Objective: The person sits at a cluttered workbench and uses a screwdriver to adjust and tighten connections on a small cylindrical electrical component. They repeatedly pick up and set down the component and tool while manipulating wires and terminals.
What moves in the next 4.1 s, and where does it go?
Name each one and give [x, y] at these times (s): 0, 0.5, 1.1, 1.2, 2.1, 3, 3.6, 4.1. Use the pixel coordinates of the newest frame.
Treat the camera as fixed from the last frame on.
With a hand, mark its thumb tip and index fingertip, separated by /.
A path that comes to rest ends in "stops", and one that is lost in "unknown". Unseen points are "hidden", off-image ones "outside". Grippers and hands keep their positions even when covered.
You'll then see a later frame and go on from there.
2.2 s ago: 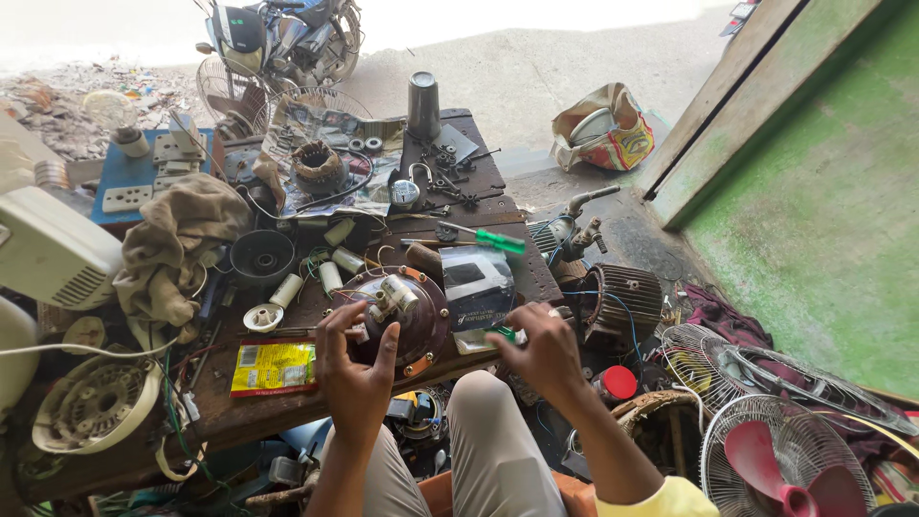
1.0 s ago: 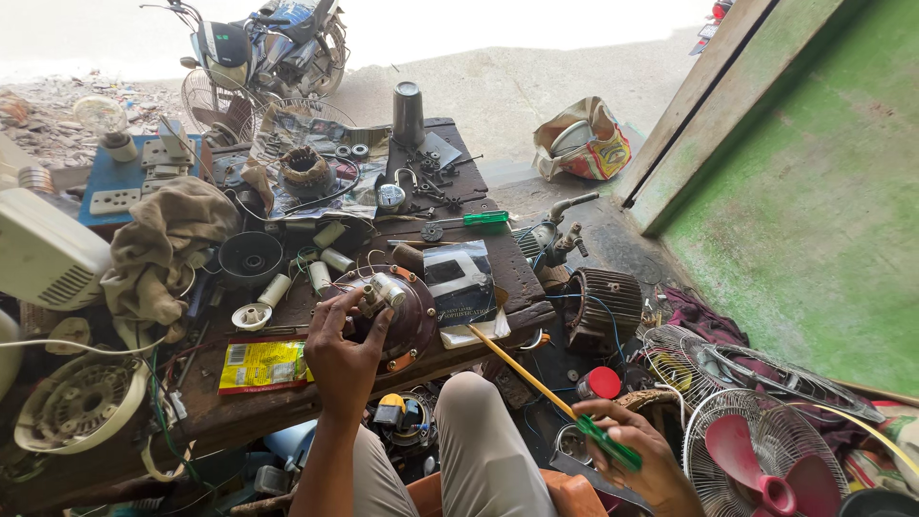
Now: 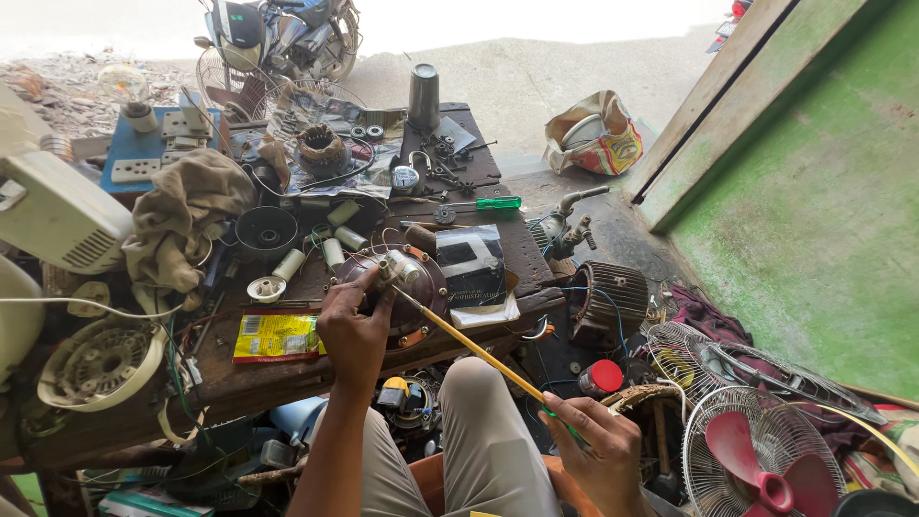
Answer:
long screwdriver with yellow shaft and green handle: [495, 365] [492, 367] [495, 370] [495, 369] [494, 375] [504, 342] [499, 356] [502, 348]
right hand: [544, 415]/[549, 391] [544, 421]/[544, 398] [547, 424]/[554, 391] [546, 422]/[556, 400] [535, 442]/[549, 426] [560, 384]/[567, 361] [554, 394]/[563, 370] [554, 396]/[565, 373]

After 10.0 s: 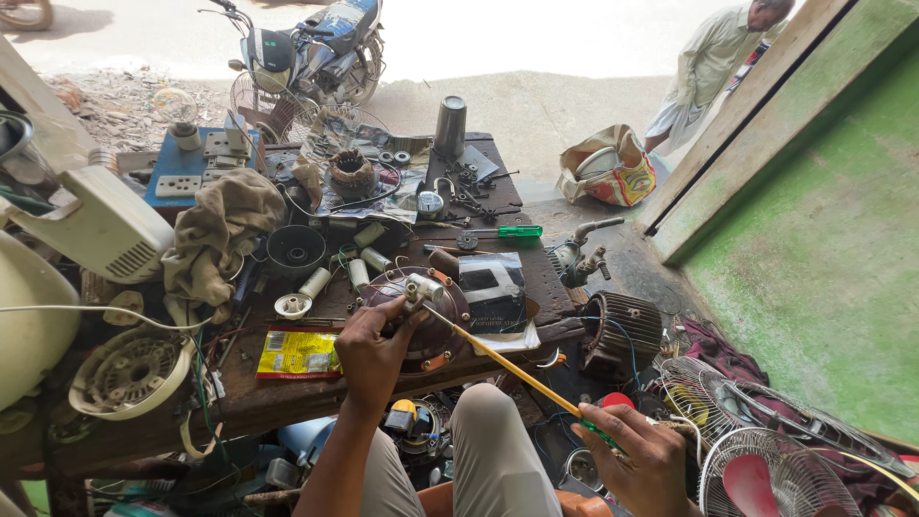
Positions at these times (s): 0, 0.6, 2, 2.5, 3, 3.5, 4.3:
long screwdriver with yellow shaft and green handle: [524, 376] [496, 296] [478, 315] stops
white cylindrical capacitor with metal clamp: [425, 287] [422, 292] [364, 317] [450, 243] [447, 248] [414, 239] [394, 294]
left hand: [418, 314]/[401, 295] [426, 316]/[404, 304] [339, 340]/[322, 322] [427, 253]/[418, 237] [425, 252]/[420, 237] [394, 253]/[384, 241] [373, 309]/[363, 296]
right hand: [577, 428]/[583, 403] [524, 336]/[531, 320] [424, 310]/[418, 298] [417, 310]/[417, 301] [426, 317]/[425, 302] [427, 315]/[418, 297] [463, 242]/[466, 237]

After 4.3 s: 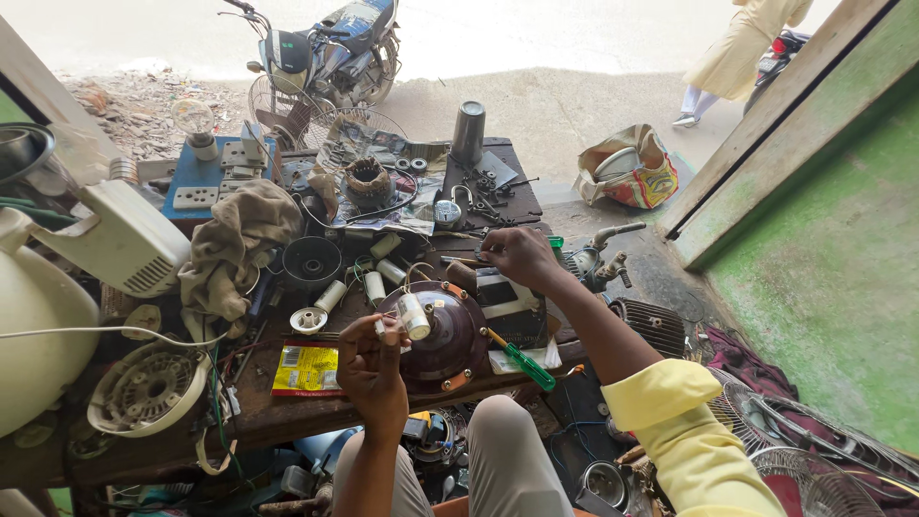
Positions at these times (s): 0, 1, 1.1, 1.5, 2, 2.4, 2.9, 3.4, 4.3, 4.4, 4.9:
white cylindrical capacitor with metal clamp: [412, 316] [438, 366] [441, 364] [453, 365] stops
left hand: [391, 331]/[380, 318] [411, 371]/[413, 352] [416, 369]/[419, 351] [427, 373]/[432, 355] [428, 372]/[435, 357] [432, 367]/[436, 353] [428, 370]/[434, 355] [429, 374]/[434, 356] [427, 376]/[434, 358] [427, 375]/[434, 358] [427, 369]/[435, 354]
right hand: [482, 255]/[484, 250] [516, 196]/[515, 189] [517, 198]/[516, 192] [519, 202]/[520, 198] [484, 205]/[469, 191] [496, 204]/[488, 199] [483, 166]/[466, 161] [473, 169]/[466, 167] [466, 180]/[464, 177] [463, 179]/[463, 173] [472, 199]/[467, 193]

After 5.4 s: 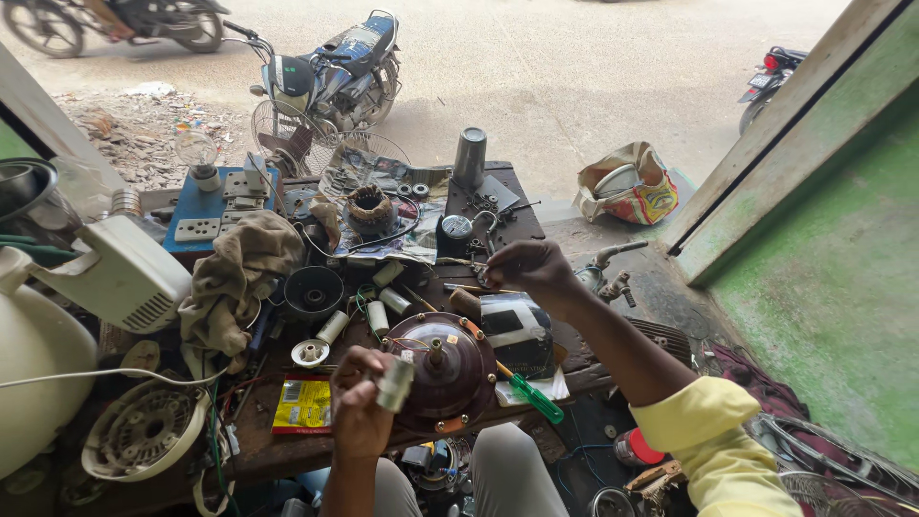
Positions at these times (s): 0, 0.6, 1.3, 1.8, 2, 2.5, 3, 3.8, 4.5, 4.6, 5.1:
white cylindrical capacitor with metal clamp: [395, 383] [410, 333] [414, 336] [416, 338] [416, 339] [418, 339] [418, 340] [397, 328] [399, 327] [406, 331] [402, 337]
left hand: [370, 387]/[379, 368] [387, 355]/[386, 341] [390, 357]/[389, 343] [392, 358]/[392, 345] [392, 358]/[392, 345] [394, 359]/[392, 345] [393, 359]/[391, 346] [379, 355]/[379, 340] [383, 358]/[380, 345] [389, 358]/[384, 345] [382, 367]/[381, 349]
right hand: [497, 274]/[492, 265] [446, 361]/[445, 351] [443, 361]/[448, 354] [444, 363]/[449, 354] [444, 366]/[448, 356] [446, 363]/[448, 353] [444, 359]/[449, 354] [508, 293]/[504, 286] [498, 244]/[482, 244] [493, 244]/[472, 240] [479, 249]/[473, 251]

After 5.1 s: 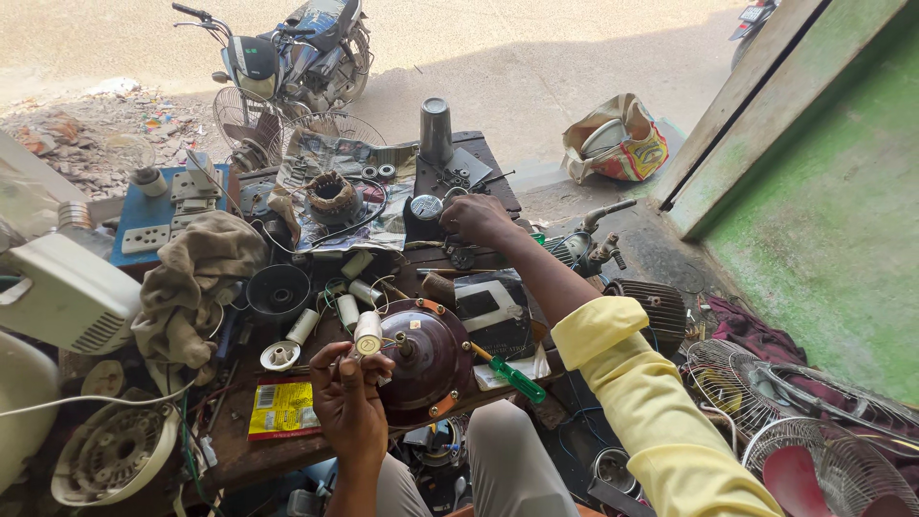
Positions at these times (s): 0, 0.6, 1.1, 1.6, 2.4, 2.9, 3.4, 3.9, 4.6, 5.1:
short screwdriver with steel shaft and green handle: [537, 238] [537, 238] [537, 238] [537, 238] [537, 238] [537, 238] [537, 238] [537, 238] [494, 367] [473, 426]
white cylindrical capacitor with metal clamp: [368, 333] [385, 330] [421, 354] [432, 363] [423, 327] stops
left hand: [346, 366]/[347, 347] [375, 369]/[362, 351] [420, 392]/[403, 367] [437, 402]/[428, 382] [417, 371]/[404, 359] [420, 370]/[388, 351] [419, 364]/[393, 341] stops
right hand: [454, 229]/[448, 232] [443, 235]/[437, 230] [431, 396]/[428, 383] [442, 406]/[439, 386] [431, 354]/[432, 333] [427, 358]/[423, 340] [422, 355]/[418, 332] [450, 317]/[442, 305] [495, 350]/[498, 330] [480, 387]/[477, 369]

